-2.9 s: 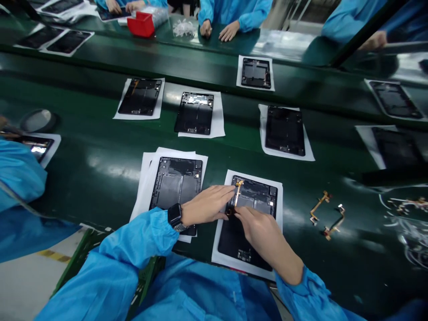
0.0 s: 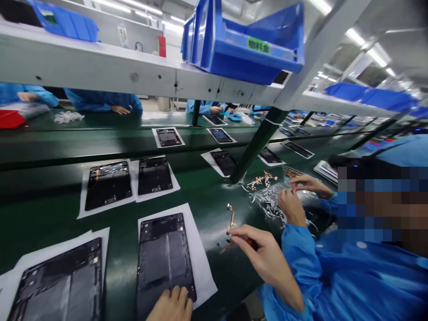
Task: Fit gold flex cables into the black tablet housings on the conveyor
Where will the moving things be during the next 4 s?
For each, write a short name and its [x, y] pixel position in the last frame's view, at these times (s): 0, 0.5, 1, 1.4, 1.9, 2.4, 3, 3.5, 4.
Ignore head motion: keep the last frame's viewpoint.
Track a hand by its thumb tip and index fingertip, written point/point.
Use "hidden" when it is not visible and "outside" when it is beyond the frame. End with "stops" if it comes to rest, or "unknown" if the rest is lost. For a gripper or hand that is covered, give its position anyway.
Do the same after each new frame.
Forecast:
black tablet housing on white sheet: [165, 260] [164, 268] [162, 267] [162, 267] [162, 270] [165, 266] [164, 263] [165, 262] [158, 266]
gold flex cable: [231, 221] [162, 242] [147, 235] [144, 234] [145, 238] [147, 237] [148, 235] [146, 235] [140, 242]
left hand: [183, 313]/[186, 306] [154, 270]/[162, 253] [143, 258]/[149, 247] [146, 255]/[151, 248] [147, 254]/[151, 248] [148, 261]/[153, 253] [152, 263]/[153, 253] [145, 270]/[153, 254] [143, 273]/[144, 232]
right hand: [235, 237]/[230, 238] [164, 230]/[163, 233] [150, 226]/[149, 224] unknown

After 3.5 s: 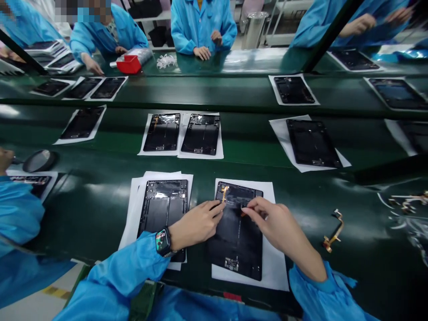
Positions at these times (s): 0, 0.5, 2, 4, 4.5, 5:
black tablet housing on white sheet: [237, 229] [225, 234] [220, 240] [172, 127] stops
black tablet housing on white sheet: [201, 134] [201, 134] [201, 134] [161, 132] [219, 220] hidden
gold flex cable: [224, 197] [211, 204] [206, 208] [162, 121] stops
gold flex cable: hidden hidden [362, 224] [362, 224] [336, 249] [287, 296]
left hand: [217, 224]/[225, 215] [217, 226]/[224, 194] [215, 231]/[219, 196] [159, 151]/[162, 154] [222, 236]/[221, 234] outside/[265, 247]
right hand: [245, 208]/[246, 212] [225, 221]/[221, 223] [213, 220]/[209, 223] unknown

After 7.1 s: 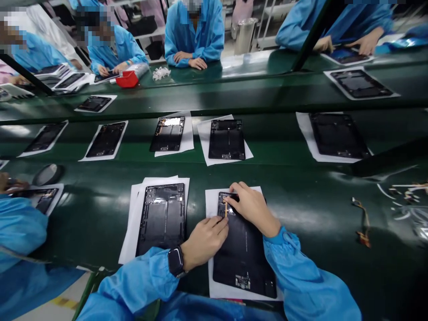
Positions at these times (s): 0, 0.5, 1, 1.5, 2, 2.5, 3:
black tablet housing on white sheet: [243, 244] [243, 243] [240, 243] [235, 243] [233, 240] [233, 238] [234, 244]
gold flex cable: [226, 210] [226, 208] [225, 208] [220, 212] stops
left hand: [225, 233]/[228, 227] [228, 236]/[228, 229] [224, 239]/[227, 229] [219, 239]/[224, 212] [219, 243]/[224, 211] stops
right hand: [228, 197]/[231, 193] [228, 196]/[232, 192] [256, 233]/[257, 231] [224, 233]/[220, 234] [223, 235]/[220, 236] [226, 242]/[221, 236] [227, 234]/[223, 235]

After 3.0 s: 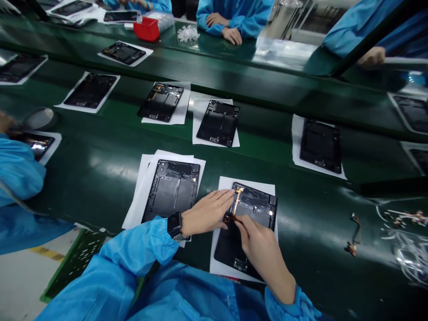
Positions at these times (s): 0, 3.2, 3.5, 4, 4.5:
black tablet housing on white sheet: [246, 230] [222, 105] stops
black tablet housing on white sheet: [219, 123] [286, 256] [267, 245] [260, 239] [254, 232]
gold flex cable: [355, 234] [308, 266] [245, 197] [237, 194] [239, 197]
gold flex cable: [236, 201] [209, 97] stops
left hand: [227, 227]/[238, 197] [273, 290]/[273, 236] [233, 214]/[244, 203] [234, 208]/[235, 210] [238, 217]/[238, 213]
right hand: [240, 220]/[234, 220] [338, 277]/[325, 261] [257, 190]/[253, 192] [240, 185]/[244, 182] [242, 184]/[251, 184]

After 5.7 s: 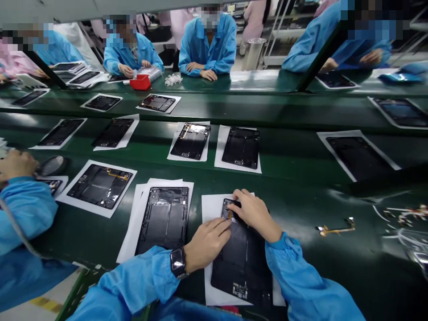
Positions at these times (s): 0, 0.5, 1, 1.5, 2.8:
left hand: [228, 235]/[230, 232] [229, 238]/[231, 234] [230, 240]/[230, 236] [225, 246]/[231, 235] [219, 249]/[227, 216]
right hand: [231, 204]/[235, 201] [231, 204]/[236, 200] [231, 204]/[236, 199] [253, 234]/[251, 234] [228, 243]/[219, 239]

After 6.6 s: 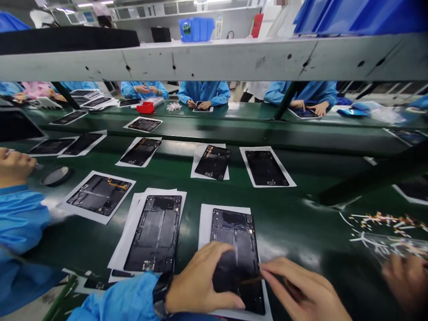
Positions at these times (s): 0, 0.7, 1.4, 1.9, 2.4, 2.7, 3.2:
left hand: [244, 309]/[236, 254] [214, 237]/[213, 233] [217, 224]/[213, 227] [212, 253]/[213, 240] [214, 240]/[212, 241] [217, 240]/[216, 238] [216, 236]/[217, 236]

